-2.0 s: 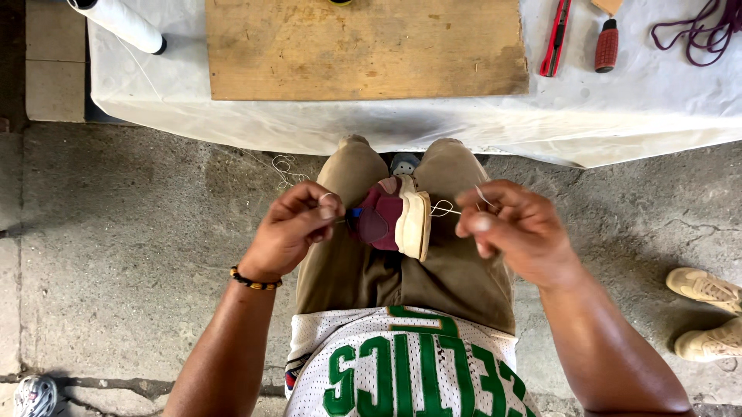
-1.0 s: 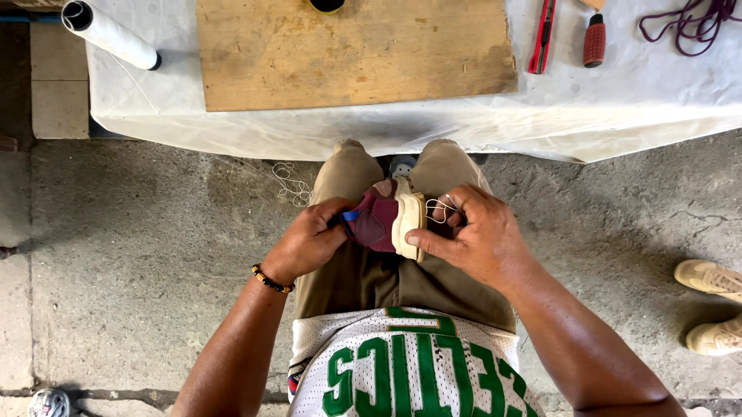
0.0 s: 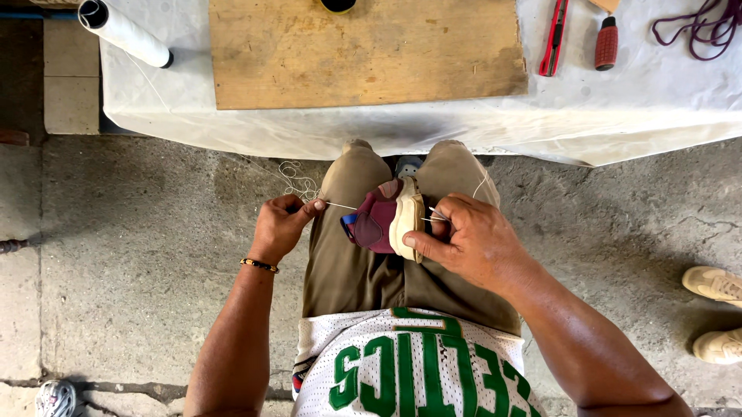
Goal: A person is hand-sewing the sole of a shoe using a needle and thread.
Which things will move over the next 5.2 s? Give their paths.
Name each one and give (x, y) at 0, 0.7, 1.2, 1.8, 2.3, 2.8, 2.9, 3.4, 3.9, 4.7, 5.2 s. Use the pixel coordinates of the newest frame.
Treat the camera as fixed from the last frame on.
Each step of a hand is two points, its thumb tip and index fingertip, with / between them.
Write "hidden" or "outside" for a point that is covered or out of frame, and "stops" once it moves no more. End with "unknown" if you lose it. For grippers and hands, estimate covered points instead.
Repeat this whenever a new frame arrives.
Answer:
maroon sneaker with cream sole: (386, 218) (384, 217) (392, 218) (400, 218) (396, 218) (397, 219) (399, 220) (407, 222) (407, 220) (406, 220) (420, 208)
stitching awl with dark handle: (444, 220) (433, 219) (529, 197) (489, 241) (481, 243) (478, 243) (479, 243) (476, 242) (464, 239) (452, 233) (496, 204)
white sewing thread: (431, 218) (425, 217) (449, 203) (453, 199) (453, 199) (453, 199) (453, 199) (453, 199) (453, 199) (453, 199) (471, 183)
left hand: (321, 202)/(307, 218) (305, 206)/(290, 224) (329, 211)/(306, 201) (395, 234)/(389, 202) (397, 238)/(390, 207) (402, 237)/(390, 203) (405, 238)/(398, 209) (412, 243)/(404, 221) (411, 241)/(406, 218) (412, 236)/(397, 217) (376, 199)/(380, 187)
right hand: (410, 235)/(442, 232) (403, 238)/(433, 236) (509, 184)/(517, 164) (499, 259)/(477, 225) (490, 261)/(470, 232) (495, 266)/(469, 234) (501, 268)/(469, 234) (499, 265)/(470, 240) (478, 250)/(452, 233) (447, 244)/(446, 240) (485, 218)/(469, 202)

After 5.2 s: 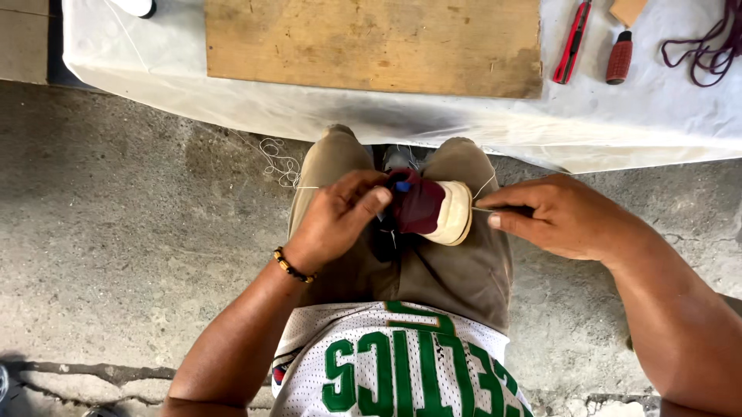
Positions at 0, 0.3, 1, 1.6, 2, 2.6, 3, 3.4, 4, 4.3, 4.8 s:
maroon sneaker with cream sole: (427, 207) (439, 203) (438, 210) (437, 214) (440, 215) (428, 209) (418, 209) (407, 208) stops
stitching awl with dark handle: (504, 210) (522, 201) (499, 216) (497, 220) (509, 221) (510, 219) (496, 220) (474, 217) (490, 210) (489, 204) (495, 215)
white sewing thread: (483, 186) (493, 183) (491, 186) (486, 188) (493, 216) (489, 203) (494, 209) (454, 207) (455, 205) (457, 202) (458, 209)
left hand: (386, 195)/(388, 182) (384, 214)/(390, 185) (424, 197)/(431, 202) (424, 213)/(429, 217) (423, 215)/(428, 222) (419, 209)/(415, 207) (400, 203)/(386, 211) (270, 175)/(255, 193) (311, 177)/(304, 159) (338, 171)/(336, 152) (382, 177)/(388, 156)
right hand: (494, 223)/(476, 205) (513, 212)/(493, 197) (480, 218)/(484, 219) (478, 219)/(488, 228) (479, 231)/(515, 227) (511, 202)/(502, 218) (444, 236)/(474, 229) (435, 227)/(456, 228) (494, 212)/(480, 203) (494, 204)/(480, 198) (493, 214)/(484, 207)

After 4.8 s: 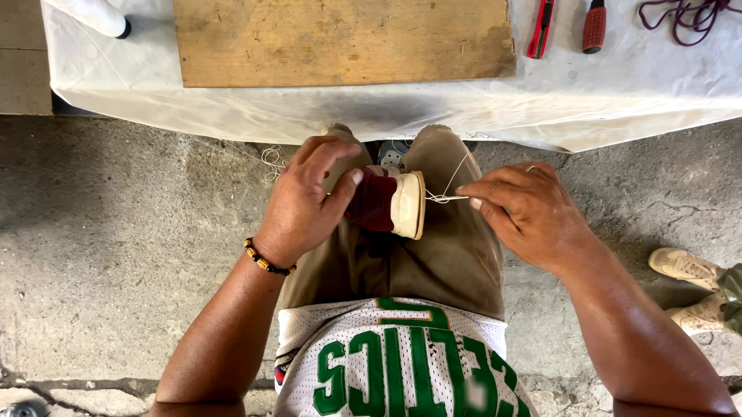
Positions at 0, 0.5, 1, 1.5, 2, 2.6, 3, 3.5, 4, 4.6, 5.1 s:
stitching awl with dark handle: (475, 199) (653, 170) (501, 181) (549, 178) (562, 142) (477, 199) (446, 168) (522, 199) (459, 192) (455, 192) (449, 193)
white sewing thread: (441, 197) (508, 171) (492, 127) (475, 175) (549, 89) (434, 185) (431, 190) (443, 193) (436, 194) stops
left hand: (354, 171)/(359, 149) (452, 208)/(467, 175) (501, 124)/(487, 136) (425, 115)/(407, 94) (560, 98)/(543, 119) (436, 121)/(441, 108) (323, 197)/(333, 181) (297, 188)/(302, 193) (339, 214)/(352, 197) (344, 211)/(352, 201) (335, 201)/(320, 195)
right hand: (473, 198)/(464, 192) (671, 173)/(629, 170) (474, 193)/(473, 198) (540, 149)/(529, 145) (529, 148)/(544, 125) (449, 212)/(450, 189) (429, 177)/(425, 171) (529, 195)/(518, 226) (412, 217)/(449, 203) (415, 212)/(447, 203) (411, 214)/(443, 208)

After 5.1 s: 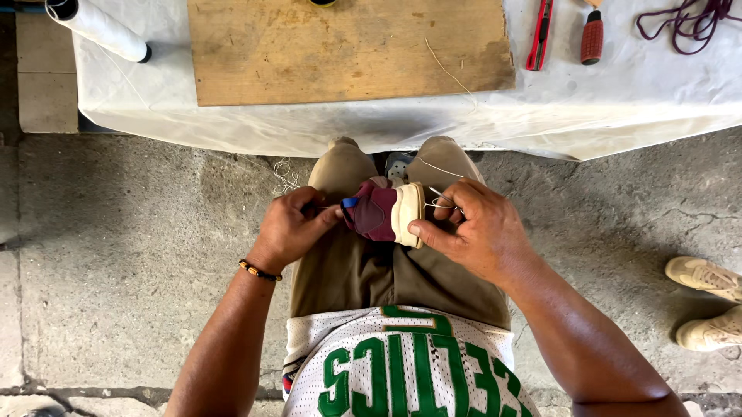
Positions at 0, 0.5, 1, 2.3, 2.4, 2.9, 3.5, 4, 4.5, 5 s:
stitching awl with dark handle: (449, 203) (429, 206) (423, 207) (479, 220) (483, 229) (478, 236) (477, 238) (477, 238) (468, 237) (456, 244)
white sewing thread: (436, 205) (424, 213) (418, 214) (450, 227) (448, 227) (449, 219) (446, 220) (444, 218) (436, 218) (422, 223)
left hand: (340, 212)/(326, 206) (315, 205)/(298, 218) (303, 208)/(288, 222) (403, 225)/(397, 212) (395, 220)/(394, 209) (389, 220)/(392, 213) (386, 222)/(389, 215) (378, 213)/(354, 195) (410, 211)/(399, 187) (388, 214)/(386, 195)
right hand: (412, 224)/(443, 218) (408, 226)/(436, 225) (403, 228)/(427, 228) (484, 228)/(466, 207) (488, 244)/(467, 214) (480, 243)/(460, 222) (478, 244)/(459, 225) (480, 241)/(455, 221) (466, 243)/(447, 219) (458, 257)/(438, 230)

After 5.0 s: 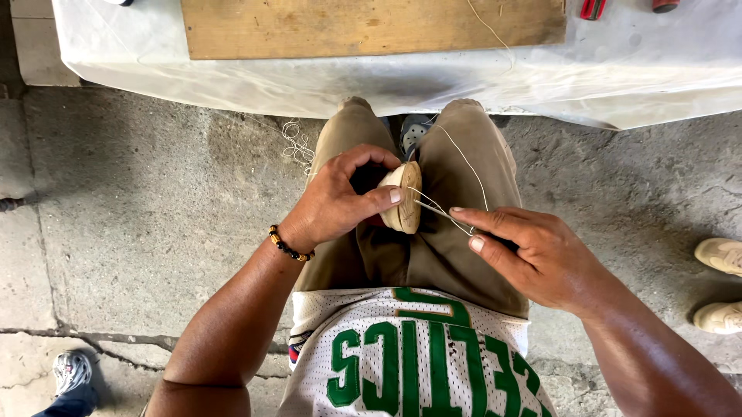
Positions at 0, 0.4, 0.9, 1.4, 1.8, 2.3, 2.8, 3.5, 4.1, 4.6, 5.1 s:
maroon sneaker with cream sole: (394, 197) (392, 198) (391, 198) (397, 202) (415, 196) (419, 192) (414, 186) (420, 182) (434, 192) stops
stitching awl with dark handle: (474, 229) (469, 226) (471, 224) (498, 215) (506, 209) (491, 202) (473, 194) (513, 179) (505, 195) (501, 206) (547, 197)
white sewing thread: (437, 204) (434, 203) (436, 201) (459, 194) (476, 195) (469, 194) (461, 202) (489, 183) (494, 191) (493, 205) (511, 193)
left hand: (399, 193)/(398, 170) (397, 194)/(398, 171) (399, 194)/(399, 170) (410, 231)/(417, 162) (428, 230)/(433, 167) (436, 229)/(435, 170) (437, 222)/(433, 165) (389, 214)/(388, 150) (419, 185)/(426, 190) (421, 199)/(413, 210) (421, 191)/(415, 211)
right hand: (475, 244)/(454, 212) (470, 240)/(449, 208) (473, 235)/(447, 205) (515, 233)/(482, 198) (533, 234)/(496, 204) (512, 213)/(479, 200) (481, 202)/(455, 191) (506, 187)/(491, 171) (486, 197)/(503, 198) (489, 216)/(496, 214) (486, 216)/(558, 207)

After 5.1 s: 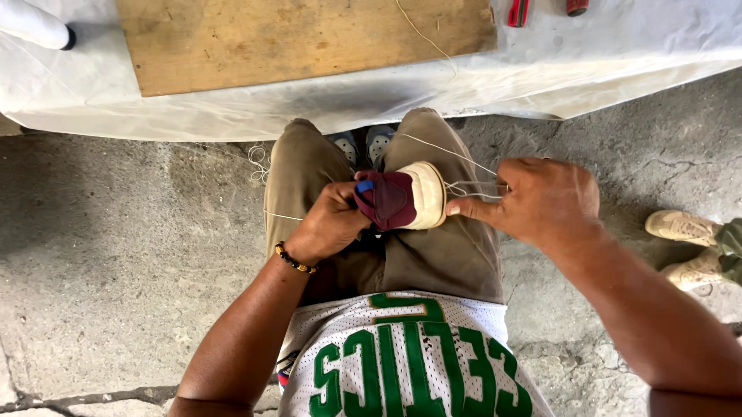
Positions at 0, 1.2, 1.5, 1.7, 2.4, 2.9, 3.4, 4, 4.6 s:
maroon sneaker with cream sole: (400, 197) (355, 204) (355, 204) (355, 204) (355, 204) (375, 207) (379, 228) stops
stitching awl with dark handle: (502, 188) (425, 203) (440, 189) (446, 198) (453, 200) (469, 207) (550, 201) (498, 222) (487, 185)
white sewing thread: (470, 189) (407, 200) (417, 193) (421, 197) (425, 198) (441, 198) (483, 191) (440, 188) (455, 123)
left hand: (388, 197)/(385, 217) (253, 189)/(237, 207) (259, 174)/(251, 166) (282, 168)/(281, 155) (418, 221)/(422, 184) (428, 221)/(432, 183) (438, 192)/(439, 197) (463, 134)/(463, 136) (466, 88)/(456, 84)
right hand: (451, 213)/(514, 196) (429, 213)/(413, 206) (440, 194)/(430, 185) (444, 196)/(430, 191) (464, 202)/(449, 195) (474, 221)/(451, 212) (522, 223)/(509, 204) (471, 242)/(470, 231) (459, 184)/(450, 158)

